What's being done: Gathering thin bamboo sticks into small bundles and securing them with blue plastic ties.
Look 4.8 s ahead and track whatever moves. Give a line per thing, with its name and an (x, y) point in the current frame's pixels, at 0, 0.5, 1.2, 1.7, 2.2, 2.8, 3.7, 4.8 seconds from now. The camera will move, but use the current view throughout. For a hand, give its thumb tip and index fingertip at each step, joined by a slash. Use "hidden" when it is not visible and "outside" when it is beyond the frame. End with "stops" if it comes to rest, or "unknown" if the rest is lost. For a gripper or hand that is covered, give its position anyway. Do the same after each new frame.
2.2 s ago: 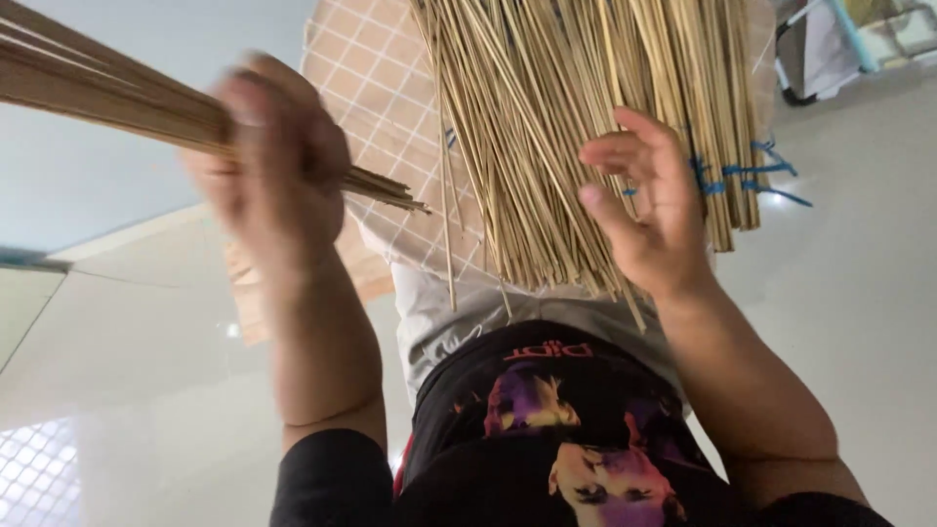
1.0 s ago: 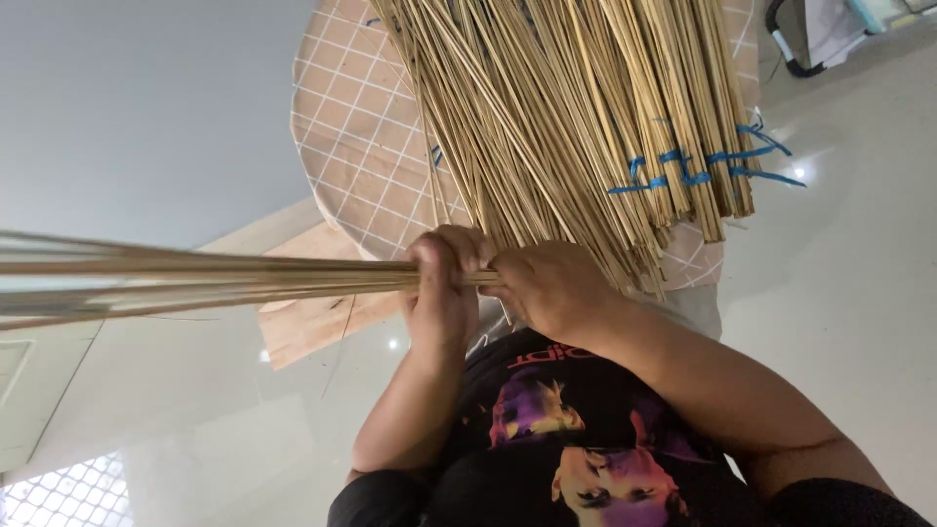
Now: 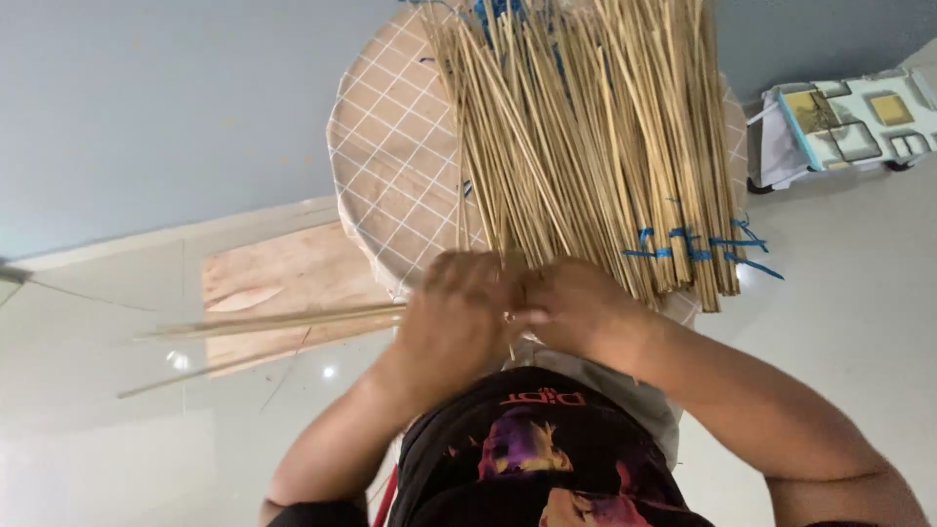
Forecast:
bundle of bamboo sticks: (337, 319) (281, 348) (343, 250) (342, 243) (343, 257) (450, 309) (455, 316) (467, 359)
blue plastic tie: hidden hidden hidden hidden outside (606, 272) (588, 311) (598, 342)
left hand: (535, 317)/(517, 276) (366, 245)/(355, 266) (447, 170)/(432, 177) (441, 171)/(423, 186) (441, 180)/(426, 190) (564, 288)/(559, 258) (579, 290)/(602, 253) (569, 342)/(602, 306)
right hand: (501, 307)/(517, 305) (463, 287)/(460, 259) (536, 67)/(536, 72) unknown

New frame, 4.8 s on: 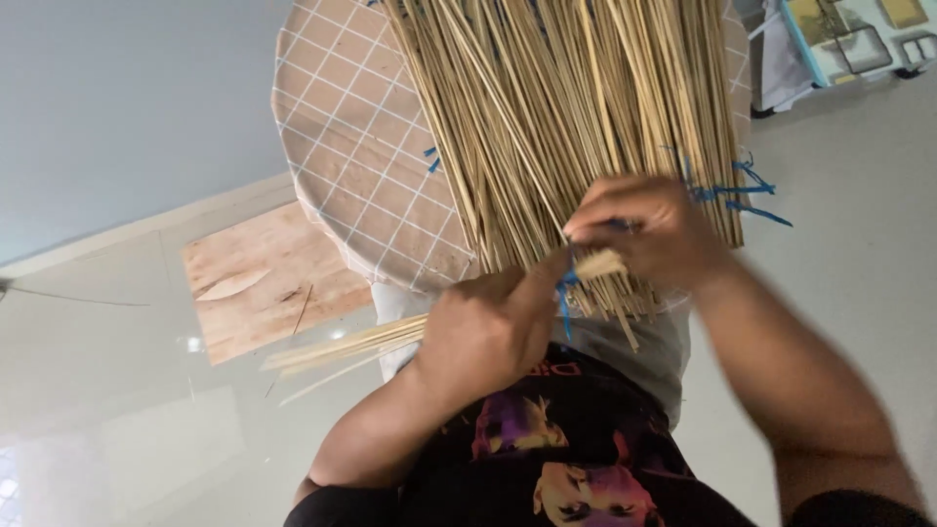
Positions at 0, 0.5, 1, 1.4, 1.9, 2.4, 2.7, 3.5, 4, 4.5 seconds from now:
bundle of bamboo sticks: (432, 322) (424, 316) (443, 305) (423, 248) (487, 150) (475, 167) (474, 160) (483, 167) (486, 181) (495, 196)
blue plastic tie: (568, 285) (563, 285) (551, 248) (559, 272) (568, 267) (577, 262) (557, 261) (560, 268) (556, 285) (561, 296)
left hand: (535, 290)/(567, 247) (527, 272)/(551, 251) (539, 260)/(547, 255) (548, 259)/(553, 264) (581, 266)/(595, 257) (567, 281)/(569, 256) (548, 266)/(553, 259) (551, 271)/(563, 269) (541, 286)/(512, 268) (548, 301)/(523, 277)
right hand: (592, 249)/(565, 240) (598, 222)/(583, 229) (513, 272)/(510, 272) (557, 289)/(558, 288) (558, 292)/(565, 289) (562, 280)/(569, 265) (585, 285)/(561, 267) (555, 279)/(555, 261) (561, 283)/(556, 272) (567, 296)/(562, 285)

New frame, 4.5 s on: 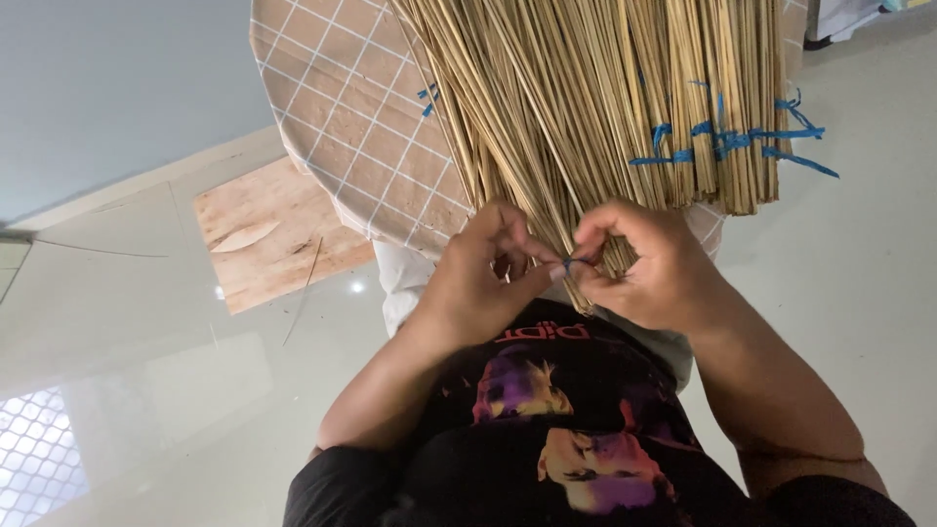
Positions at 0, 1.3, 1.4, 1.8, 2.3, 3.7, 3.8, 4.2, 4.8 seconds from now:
bundle of bamboo sticks: (498, 154) (488, 129) (484, 125) (462, 120) outside outside outside (676, 14) (676, 14)
blue plastic tie: (568, 263) (555, 235) (557, 232) (544, 246) (380, 119) hidden hidden (720, 153) (720, 153)
left hand: (553, 269)/(527, 243) (523, 233)/(529, 238) (524, 235)/(528, 236) (503, 191)/(525, 186) (361, 104)/(349, 106) (455, 152)/(452, 154) (462, 156)/(455, 153) (490, 177)/(450, 154) (408, 176)/(431, 184)
right hand: (575, 263)/(570, 252) (592, 235)/(639, 251) (590, 232)/(641, 246) (569, 264)/(595, 263) (611, 270)/(611, 263) (746, 144)/(761, 95) (724, 155)/(739, 109) (710, 177)/(778, 122) (570, 246)/(593, 205)

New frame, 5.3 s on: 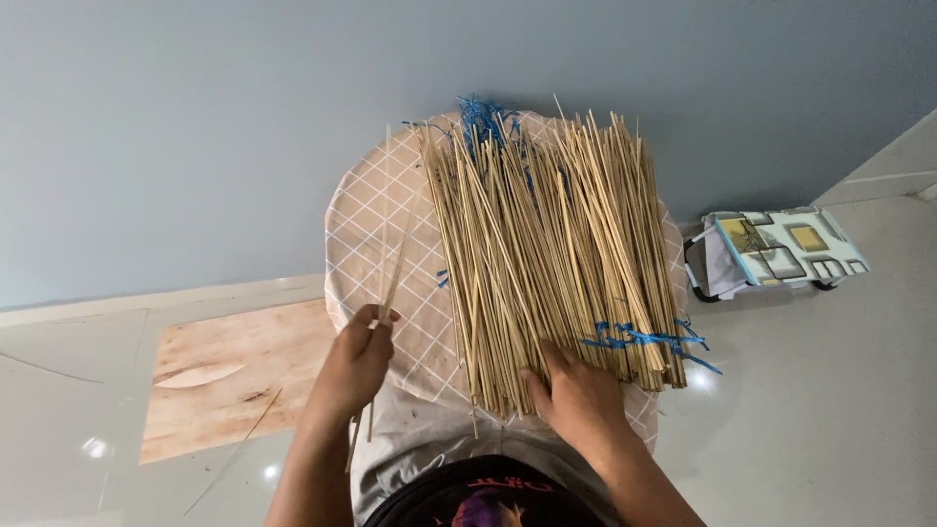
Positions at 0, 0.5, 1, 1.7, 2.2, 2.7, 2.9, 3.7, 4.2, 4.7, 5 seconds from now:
bundle of bamboo sticks: (385, 300) (637, 277) (732, 303) (784, 299) (659, 190) (711, 258) (688, 231) (609, 194) (753, 231) (771, 324) (778, 327)
left hand: (385, 324)/(400, 318) (515, 392)/(518, 395) (476, 317)/(449, 317) (412, 315)/(411, 316) (485, 369)/(497, 372) (458, 327)/(486, 326) (523, 375)/(533, 350) (458, 320)/(455, 310) (430, 305)/(427, 322) (421, 289)/(422, 289) (414, 292)/(420, 294)
right hand: (529, 370)/(550, 337) (529, 368)/(502, 363) (641, 314)/(620, 312) (619, 330)/(606, 315) (554, 359)/(526, 333) (600, 343)/(576, 338) (549, 349)/(525, 349) (564, 287)/(561, 337) (656, 269)/(631, 307) (698, 323)/(688, 334) (675, 383)/(668, 386)

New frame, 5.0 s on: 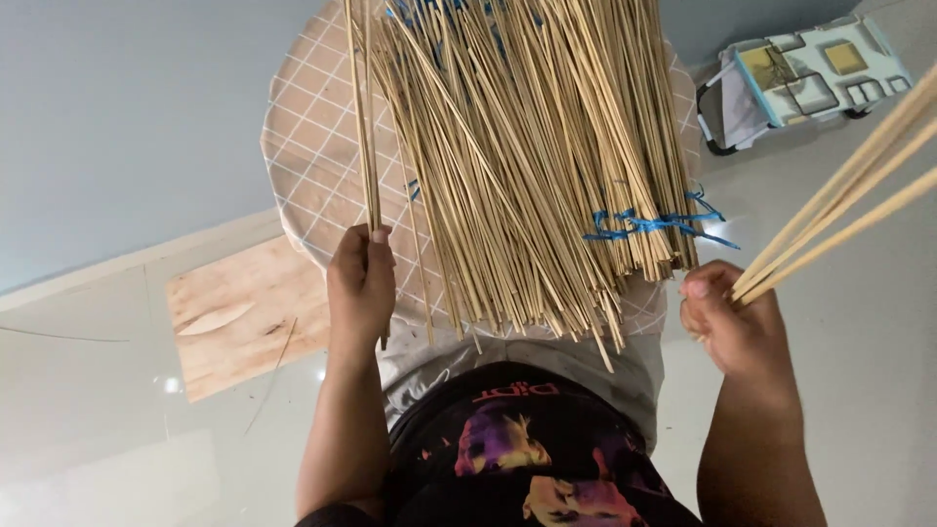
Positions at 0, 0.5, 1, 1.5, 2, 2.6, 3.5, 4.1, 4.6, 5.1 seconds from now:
bundle of bamboo sticks: (827, 212) (771, 241) (682, 113) (732, 132) (730, 149) (203, 176) (203, 120) (206, 210) (167, 144) (192, 224)
left hand: (380, 235)/(390, 235) (541, 335)/(554, 332) (514, 293)/(524, 302) (477, 277)/(495, 276) (422, 252)/(414, 230) (370, 226)/(381, 210) (354, 183)/(363, 213) (370, 211)/(382, 187) (349, 192)/(360, 222) (409, 228)/(416, 232)
right hand: (695, 293)/(687, 297) (637, 309)/(591, 289) (567, 249)/(552, 240) (599, 227)/(567, 199) (631, 162)/(600, 196) (378, 269)/(346, 210) (529, 225)/(532, 226) (498, 227)/(514, 228) (524, 209)/(525, 208) (458, 256)/(464, 267)

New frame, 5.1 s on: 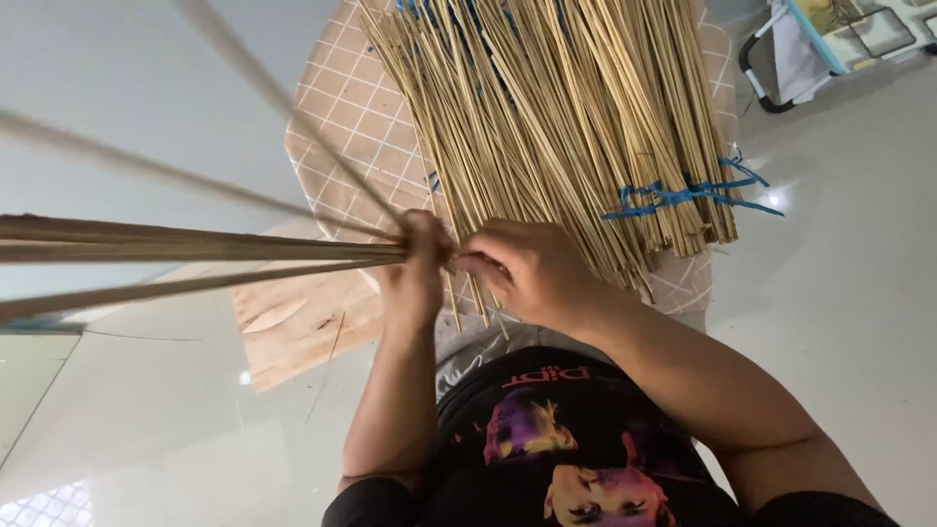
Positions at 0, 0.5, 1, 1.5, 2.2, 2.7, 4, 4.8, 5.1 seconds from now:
bundle of bamboo sticks: (220, 249) (193, 256) (188, 229) (193, 128) (619, 95) (719, 202) (823, 53) (851, 63) (870, 30)
left hand: (422, 228)/(432, 231) (379, 206)/(393, 237) (379, 208)/(399, 213) (370, 210)/(384, 204) (527, 269)/(523, 265) (514, 340)/(511, 270) (474, 225)/(442, 189) (481, 228)/(448, 198) (478, 232)/(445, 200)
right hand: (472, 254)/(479, 264) (565, 207)/(577, 201) (561, 177)/(569, 169) (573, 153)/(570, 113) (523, 277)/(520, 162) (807, 154)/(718, 208) (767, 56)/(745, 99) (763, 70)/(759, 80) (777, 69)/(748, 104)

